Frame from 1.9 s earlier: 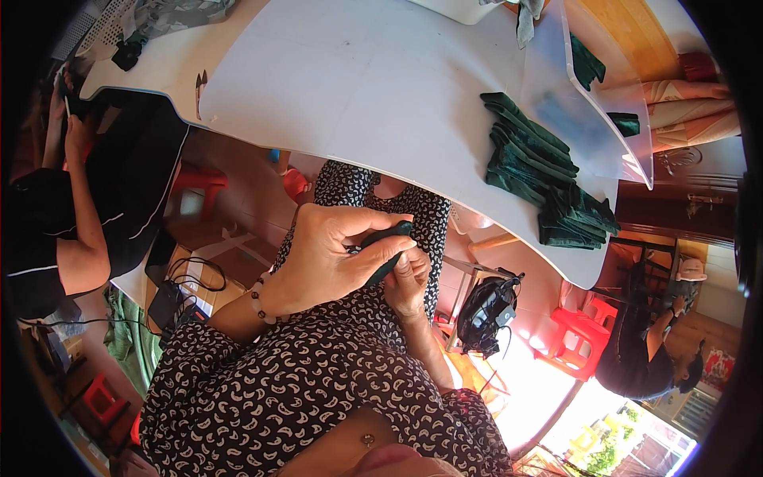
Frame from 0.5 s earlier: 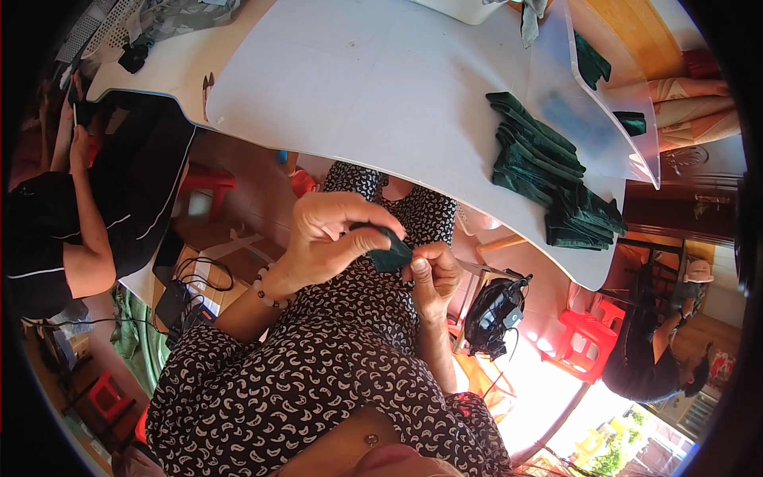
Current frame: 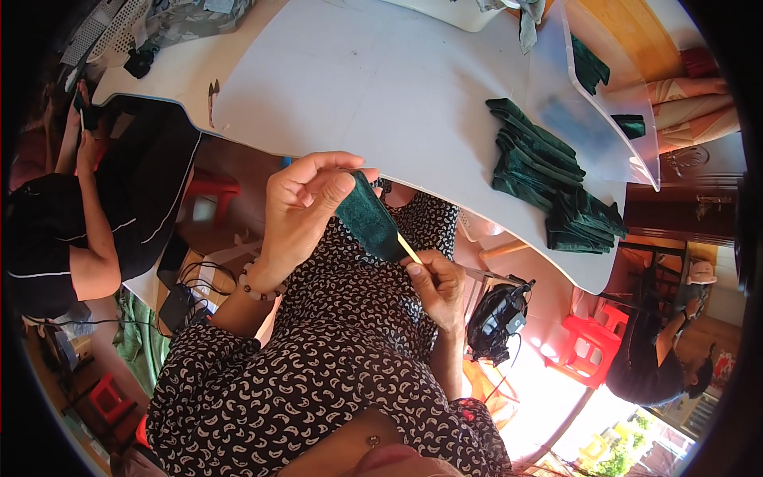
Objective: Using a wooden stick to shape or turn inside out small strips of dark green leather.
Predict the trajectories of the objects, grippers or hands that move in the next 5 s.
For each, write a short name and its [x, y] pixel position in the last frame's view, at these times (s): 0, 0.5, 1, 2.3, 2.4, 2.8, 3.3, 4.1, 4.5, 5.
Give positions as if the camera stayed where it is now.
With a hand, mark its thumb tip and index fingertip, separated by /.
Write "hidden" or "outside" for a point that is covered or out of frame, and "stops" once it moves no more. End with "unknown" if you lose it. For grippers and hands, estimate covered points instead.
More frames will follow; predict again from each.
wooden stick: [410, 250] [422, 248] [419, 253] [445, 253] [448, 253] [437, 250] [430, 246] [431, 248] [430, 255] hidden
dark green strip: [371, 219] [399, 216] [400, 220] [440, 233] [442, 234] [427, 234] [412, 222] [420, 221] [417, 238] [407, 242]
left hand: [354, 181]/[359, 161] [394, 216]/[384, 153] [395, 196]/[405, 180] [470, 189]/[461, 180] [467, 192]/[460, 180] [451, 186]/[445, 183] [424, 169]/[421, 168] [448, 203]/[450, 181] [437, 231]/[446, 207] [423, 246]/[430, 222]
right hand: [410, 266]/[408, 263] [421, 260]/[411, 260] [417, 265]/[403, 260] [454, 269]/[447, 263] [456, 269]/[449, 261] [452, 265]/[442, 257] [424, 261]/[432, 251] [429, 255]/[416, 251] [431, 260]/[427, 253] [424, 259]/[428, 256]

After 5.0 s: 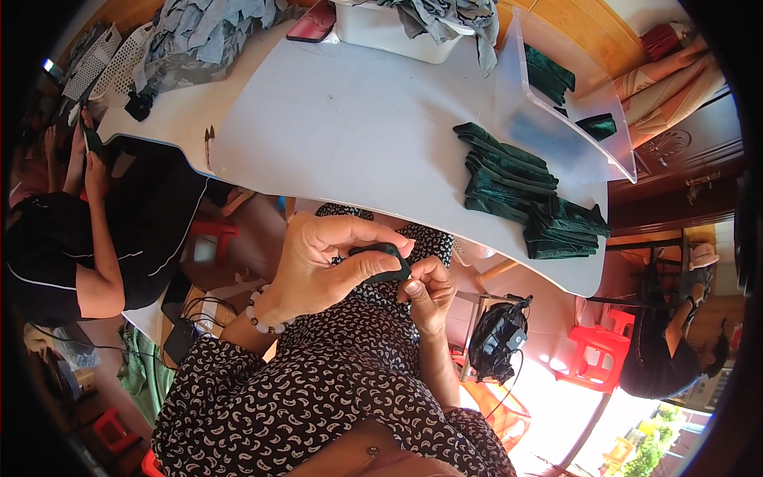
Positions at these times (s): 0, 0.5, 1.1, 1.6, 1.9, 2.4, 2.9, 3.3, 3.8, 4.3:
dark green strip: [386, 262] [382, 279] [369, 260] [368, 262] [367, 263] [377, 262] [372, 267] [370, 267] [365, 272] [364, 271]
left hand: [395, 260]/[399, 239] [392, 270]/[398, 258] [361, 251]/[360, 200] [365, 249]/[370, 226] [365, 247]/[370, 233] [389, 276]/[391, 233] [387, 266]/[391, 249] [382, 274]/[384, 251] [370, 265]/[370, 248] [367, 260]/[366, 248]
right hand: [406, 279]/[411, 276] [407, 281]/[390, 290] [403, 272]/[395, 280] [400, 274]/[394, 280] [400, 273]/[392, 282] [399, 274]/[387, 278] [393, 283]/[379, 277] [396, 282]/[382, 284] [388, 276]/[371, 288] [384, 273]/[369, 288]

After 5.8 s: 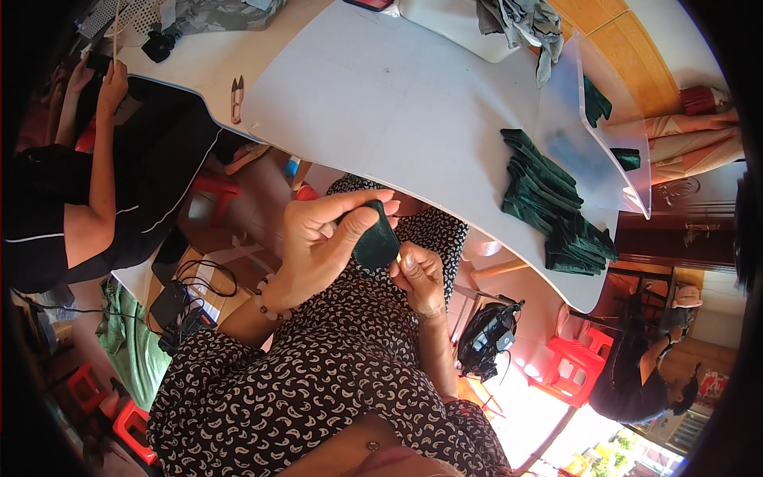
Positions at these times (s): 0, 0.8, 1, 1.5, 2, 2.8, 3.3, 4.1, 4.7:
wooden stick: [398, 258] [442, 215] [463, 215] [482, 221] [565, 232] [626, 240] [625, 240] [627, 244] [628, 246]
dark green strip: [374, 236] [386, 207] [388, 196] [400, 193] [505, 212] [592, 232] [580, 226] [598, 237] [597, 233]
left hand: [377, 209]/[389, 192] [368, 139]/[380, 128] [355, 118]/[365, 110] [364, 110]/[368, 96] [453, 132]/[454, 110] [586, 209]/[578, 199] [582, 197]/[577, 188] [582, 224]/[579, 213] [583, 210]/[574, 207]
right hand: [410, 253]/[397, 274] [403, 257]/[403, 244] [426, 242]/[420, 230] [447, 239]/[436, 205] [528, 250]/[536, 233] [616, 241]/[615, 242] [612, 244]/[614, 245] [612, 251]/[615, 246] [613, 251]/[615, 248]

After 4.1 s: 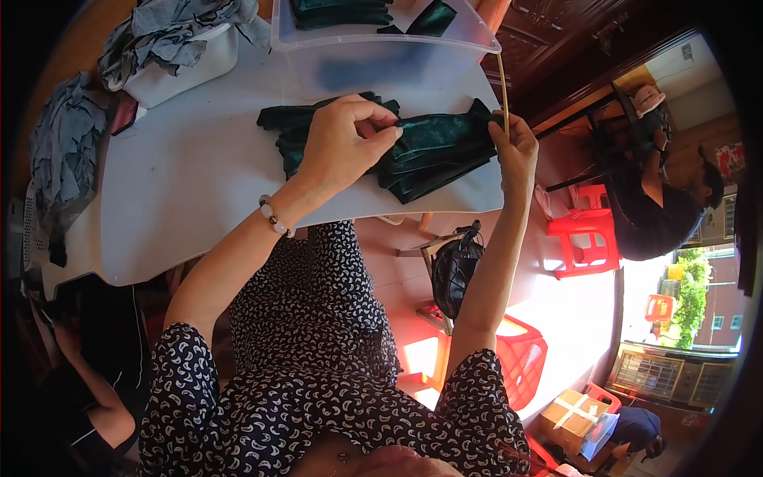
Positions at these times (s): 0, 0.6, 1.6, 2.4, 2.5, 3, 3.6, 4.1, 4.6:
wooden stick: [505, 101] [510, 102] [542, 129] [471, 177] [471, 176] [439, 179] [430, 185] [409, 183] [372, 167]
dark green strip: [292, 116] [292, 116] [312, 108] [310, 112] [310, 112] [312, 103] [308, 110] [308, 106] [267, 127]
left hand: [399, 134]/[390, 126] [393, 119]/[388, 123] [282, 113]/[283, 99] [275, 132]/[279, 118] [276, 129]/[279, 117] [279, 104]/[286, 93] [272, 133]/[278, 109] [261, 116]/[262, 114] [231, 124]/[258, 105]
right hand: [492, 121]/[495, 114] [495, 121]/[497, 115] [521, 145]/[516, 144] [446, 202]/[437, 202] [445, 203]/[436, 202] [415, 208]/[406, 209] [408, 215]/[399, 217] [389, 213]/[380, 216] [336, 212]/[339, 198]

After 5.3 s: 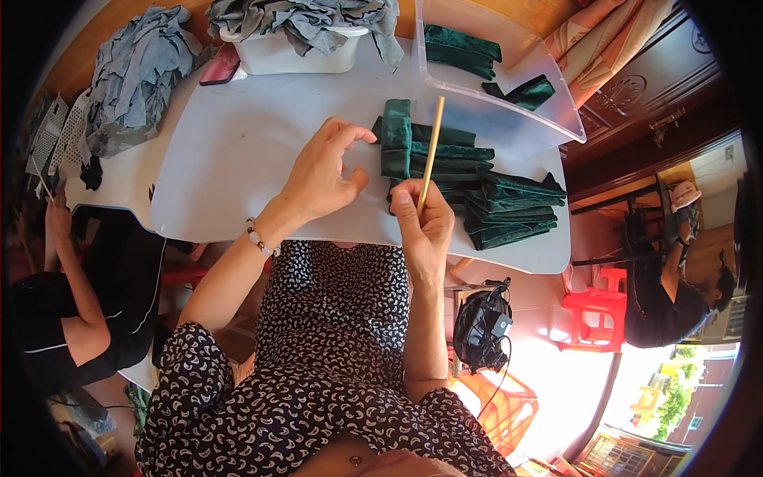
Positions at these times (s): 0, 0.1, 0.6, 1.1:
wooden stick: [429, 162] [499, 192] [495, 378] [468, 304]
dark green strip: [397, 138] [397, 138] [401, 132] [372, 126]
left hand: [351, 169]/[372, 140] [349, 166]/[378, 132] [378, 137]/[409, 127] [365, 113]/[382, 110]
right hand: [405, 193]/[402, 197] [450, 224]/[440, 220] outside [560, 333]/[555, 326]

